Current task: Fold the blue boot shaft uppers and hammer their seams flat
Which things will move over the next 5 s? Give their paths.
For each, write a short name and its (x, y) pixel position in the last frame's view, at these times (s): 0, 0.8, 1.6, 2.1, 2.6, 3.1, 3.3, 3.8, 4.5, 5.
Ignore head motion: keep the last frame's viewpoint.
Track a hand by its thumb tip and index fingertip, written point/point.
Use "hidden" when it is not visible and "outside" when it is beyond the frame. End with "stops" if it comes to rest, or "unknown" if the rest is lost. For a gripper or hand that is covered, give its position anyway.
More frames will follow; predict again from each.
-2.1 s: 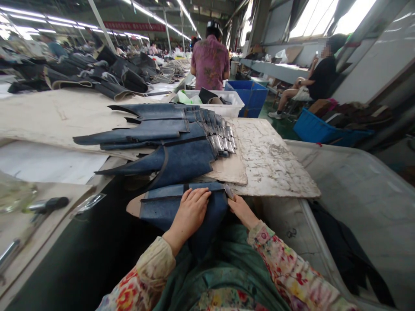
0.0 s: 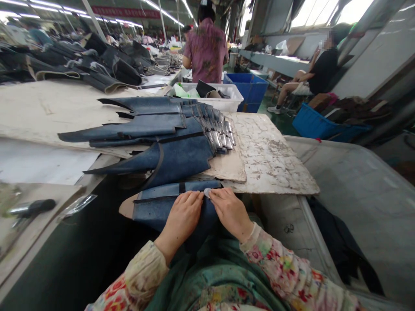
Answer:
blue boot shaft upper: (188, 210) (185, 218) (183, 214) (184, 213) (181, 216) (179, 215) (181, 214) (177, 220) (183, 216) (182, 213)
black-headed hammer with metal handle: (8, 244) (8, 244) (8, 244) (8, 244) (8, 244) (8, 244) (8, 244) outside (125, 247) (140, 223)
small gray seam-pressing tool: (208, 193) (189, 199) (186, 198) (182, 193) (174, 198) (150, 201) (138, 203) (170, 200) (201, 205) (202, 203)
left hand: (200, 203)/(206, 195) (177, 219)/(180, 203) (179, 211)/(183, 201) (181, 210)/(184, 200) (166, 212)/(170, 200) (145, 216)/(148, 203) (135, 217)/(138, 205) outside (100, 284)/(111, 281) (132, 258)/(134, 262)
right hand: (214, 201)/(206, 194) (194, 205)/(188, 200) (191, 202)/(184, 199) (189, 198)/(180, 192) (180, 202)/(172, 199) (155, 206)/(150, 205) (143, 208)/(139, 208) (177, 206)/(168, 204) (207, 212)/(198, 205) (208, 211)/(199, 204)

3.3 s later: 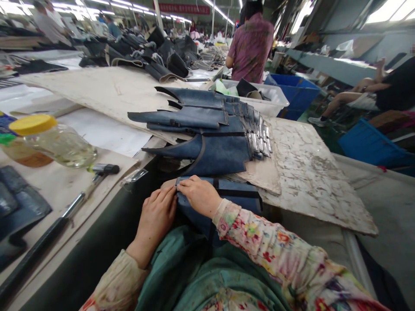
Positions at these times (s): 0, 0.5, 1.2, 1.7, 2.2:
black-headed hammer with metal handle: (75, 206) (68, 213) (172, 222) (184, 205) (203, 210)
small gray seam-pressing tool: (180, 187) (208, 192) (238, 207) (239, 204) (243, 209)
left hand: (176, 199)/(178, 188) (76, 231)/(72, 215) (152, 250)/(154, 249) (176, 236)/(173, 240) (191, 229)/(186, 238)
right hand: (184, 193)/(179, 191) (215, 200)/(205, 196) (244, 215)/(235, 205) (245, 214)/(236, 204) (249, 219)/(239, 208)

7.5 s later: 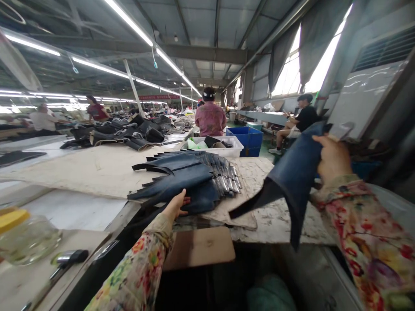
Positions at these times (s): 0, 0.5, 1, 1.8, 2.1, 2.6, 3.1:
blue boot shaft upper: hidden hidden (124, 185) (191, 237) (175, 243) (131, 203) (159, 218)
small gray seam-pressing tool: hidden hidden (196, 147) (213, 190) (198, 184) (203, 159) (199, 176)
left hand: (187, 188)/(191, 194) (195, 210)/(203, 213) (44, 234)/(45, 222) (132, 251)/(144, 244) (133, 295)/(152, 280) (77, 263)/(74, 253) (106, 257)/(110, 243)

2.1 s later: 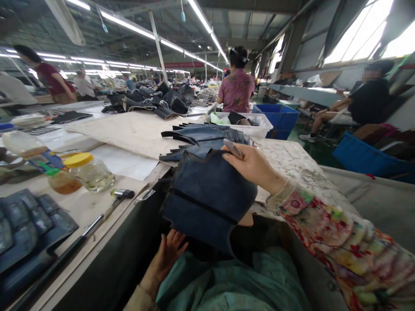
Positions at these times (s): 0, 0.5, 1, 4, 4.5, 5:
blue boot shaft upper: (207, 197) (169, 157) (190, 176) (216, 223) (218, 224) (223, 228)
small gray seam-pressing tool: (233, 149) (245, 121) (234, 142) (262, 214) (264, 213) (279, 203)
left hand: (167, 228)/(179, 222) (130, 196)/(126, 189) (148, 198)/(149, 189) (182, 199)/(183, 203) (184, 199)/(186, 204) (183, 202)/(185, 208)
right hand: (224, 156)/(221, 156) (226, 132)/(224, 128) (226, 151)/(226, 152) (255, 212)/(246, 214) (258, 212)/(250, 215) (269, 202)/(265, 199)

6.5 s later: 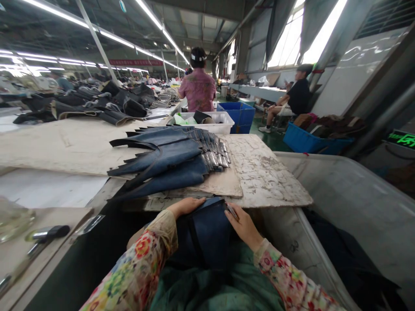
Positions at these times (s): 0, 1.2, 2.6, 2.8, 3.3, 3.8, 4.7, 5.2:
blue boot shaft upper: (202, 232) (187, 230) (186, 230) (191, 232) stops
small gray seam-pressing tool: (232, 212) (235, 227) (209, 213) (198, 216) (196, 221) stops
left hand: (208, 202)/(206, 203) (217, 215)/(220, 214) (200, 227)/(206, 216) (191, 231)/(194, 220) (187, 246)/(188, 228) (182, 238)/(183, 224) (176, 228)/(175, 232) (181, 230)/(189, 223)
right hand: (227, 212)/(224, 204) (233, 228)/(227, 216) (214, 222)/(207, 215) (203, 226)/(196, 219) (202, 229)/(195, 222) (201, 227)/(194, 224) (201, 227)/(195, 222) (199, 224)/(193, 221)

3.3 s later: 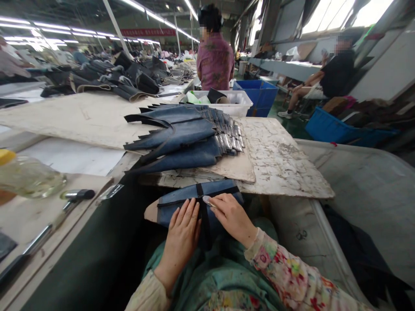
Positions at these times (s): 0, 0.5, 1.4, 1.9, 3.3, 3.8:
small gray seam-pressing tool: (207, 200) (206, 200) (206, 200) (205, 200) (235, 187) (198, 196)
left hand: (198, 221)/(200, 205) (194, 213)/(195, 201) (188, 204)/(187, 207) (193, 206)/(200, 201) (202, 208)/(203, 196) (188, 214)/(191, 202)
right hand: (213, 208)/(206, 201) (212, 205)/(206, 202) (212, 205)/(206, 201) (210, 202)/(204, 200) (241, 195)/(234, 187) (203, 205)/(194, 200)

